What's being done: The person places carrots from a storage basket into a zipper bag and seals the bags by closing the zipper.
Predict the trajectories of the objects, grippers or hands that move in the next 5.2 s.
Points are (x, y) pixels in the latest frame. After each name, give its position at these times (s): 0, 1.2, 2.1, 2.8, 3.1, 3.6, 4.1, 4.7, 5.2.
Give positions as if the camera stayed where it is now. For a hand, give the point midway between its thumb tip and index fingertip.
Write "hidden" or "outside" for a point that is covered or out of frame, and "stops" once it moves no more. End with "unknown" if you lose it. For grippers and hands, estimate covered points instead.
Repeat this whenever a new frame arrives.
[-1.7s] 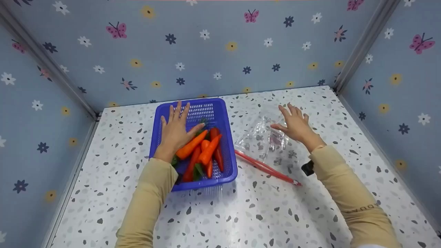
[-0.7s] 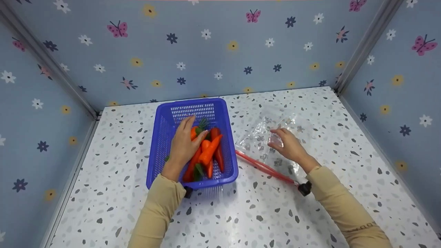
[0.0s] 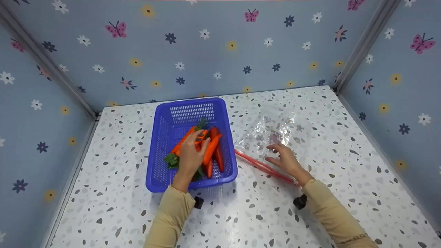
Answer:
left hand: (202, 131) (213, 138) (230, 139) (239, 137) (241, 135) (238, 137) (231, 139) (230, 139) (228, 135)
right hand: (261, 150) (259, 156) (258, 152) (252, 142) (250, 139) (255, 136) (267, 130) stops

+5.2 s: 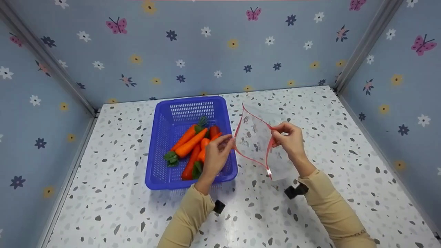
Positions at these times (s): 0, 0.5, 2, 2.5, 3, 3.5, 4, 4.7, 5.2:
orange carrot with green leaves: (207, 150) (207, 150) (209, 148) (209, 146) (210, 140) (214, 136) (228, 143) (241, 151) (244, 150)
left hand: (229, 134) (210, 136) (201, 151) (201, 148) (201, 144) (204, 141) (217, 148) (229, 154) (233, 150)

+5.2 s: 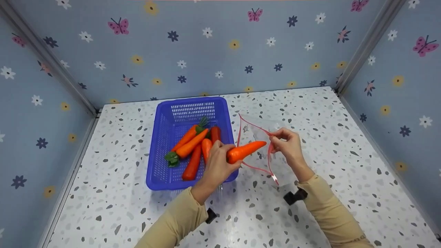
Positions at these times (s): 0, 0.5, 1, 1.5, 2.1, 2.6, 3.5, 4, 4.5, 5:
orange carrot with green leaves: (245, 151) (246, 147) (246, 149) (253, 147) (257, 147) stops
left hand: (234, 151) (236, 145) (237, 146) (242, 137) (239, 137) (234, 141) (245, 138) (231, 123) (208, 115) (191, 124)

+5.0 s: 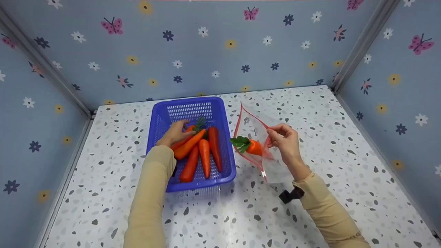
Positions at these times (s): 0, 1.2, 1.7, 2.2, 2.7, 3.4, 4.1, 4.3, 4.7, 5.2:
orange carrot with green leaves: (257, 149) (258, 151) (259, 151) (260, 150) (261, 150) (260, 150) (261, 150) (261, 150) (272, 154) (273, 161)
orange carrot with green leaves: (189, 145) (189, 145) (191, 140) (194, 131) (202, 125) (223, 129) (243, 139) (245, 141) (246, 144) (251, 150)
left hand: (188, 124) (187, 142) (188, 140) (195, 131) (200, 125) (220, 127) (238, 137) (240, 140) (239, 144) (242, 148)

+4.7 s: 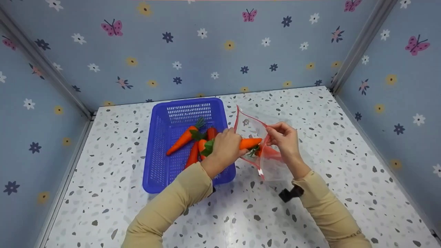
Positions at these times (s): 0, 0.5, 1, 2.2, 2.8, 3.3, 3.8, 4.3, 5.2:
orange carrot with green leaves: (271, 154) (272, 161) (274, 166) (275, 169) stops
orange carrot with green leaves: (245, 143) (250, 150) (256, 156) (271, 160) stops
dark orange carrot without leaves: (192, 158) (192, 158) (192, 158) (192, 158) (192, 158) (192, 158) (191, 160) (190, 159) (200, 145)
left hand: (239, 144) (241, 148) (253, 152) (218, 146) (194, 152) (188, 161) (187, 164) (181, 165) (189, 152)

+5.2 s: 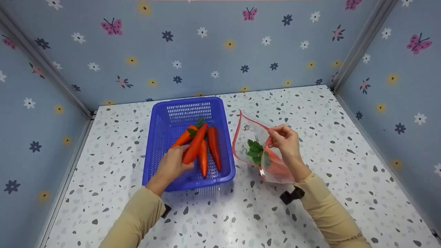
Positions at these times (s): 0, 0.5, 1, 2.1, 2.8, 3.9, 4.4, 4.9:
dark orange carrot without leaves: (195, 145) (204, 143) (221, 151) (242, 150) (249, 140) (260, 142) stops
left hand: (189, 152) (196, 151) (211, 159) (231, 156) (244, 144) (240, 130) (224, 116) (201, 108)

